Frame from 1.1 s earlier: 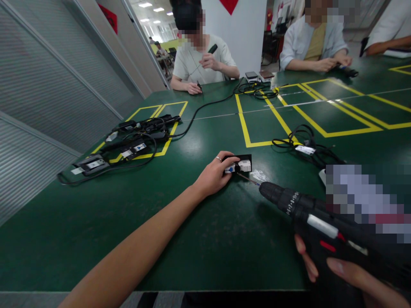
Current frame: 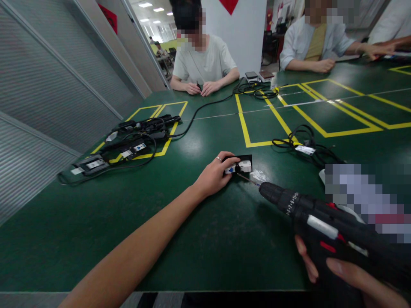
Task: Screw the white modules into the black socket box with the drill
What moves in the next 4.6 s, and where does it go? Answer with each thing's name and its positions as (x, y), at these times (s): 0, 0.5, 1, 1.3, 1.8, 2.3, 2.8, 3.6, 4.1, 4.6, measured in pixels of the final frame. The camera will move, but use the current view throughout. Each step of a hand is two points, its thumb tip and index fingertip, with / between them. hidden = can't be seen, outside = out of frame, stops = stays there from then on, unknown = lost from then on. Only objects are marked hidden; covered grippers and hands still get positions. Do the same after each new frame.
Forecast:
black cordless drill: (324, 234) (323, 234) (322, 234) (322, 234) (322, 234) (324, 235) (335, 227) (336, 229) (332, 210) (304, 195)
left hand: (199, 174)/(210, 162) (199, 173)/(210, 162) (199, 174)/(210, 162) (198, 175)/(210, 162) (209, 179)/(212, 162) (208, 178)/(212, 162) (208, 177)/(205, 166) (207, 175)/(211, 168) (205, 179)/(209, 168) (199, 178)/(201, 174)
right hand: (297, 257)/(278, 240) (294, 256)/(277, 239) (296, 254)/(276, 231) (298, 254)/(276, 241) (298, 253)/(277, 229) (300, 258)/(279, 225) (308, 251)/(286, 237) (306, 247)/(285, 234) (292, 225)/(275, 211) (258, 214)/(243, 207)

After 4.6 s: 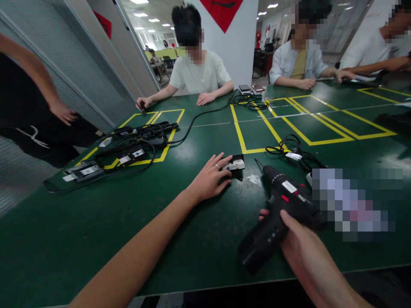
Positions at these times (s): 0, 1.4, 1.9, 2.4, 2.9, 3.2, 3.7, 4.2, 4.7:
small black plastic piece: hidden hidden hidden (235, 176) (233, 178) (231, 183) (219, 188) (155, 188) (131, 201)
left hand: (199, 182)/(200, 178) (200, 177)/(203, 174) (203, 180)/(208, 179) (202, 178)/(206, 175) (201, 179)/(205, 177) (201, 185)/(201, 185) (188, 188)/(186, 189) (126, 189)/(128, 190) (108, 199)/(107, 202)
right hand: (252, 210)/(239, 206) (207, 183)/(207, 177) (207, 184)/(207, 179) (204, 183)/(203, 177) (202, 184)/(201, 179) (201, 188)/(200, 181) (198, 192)/(198, 185) stops

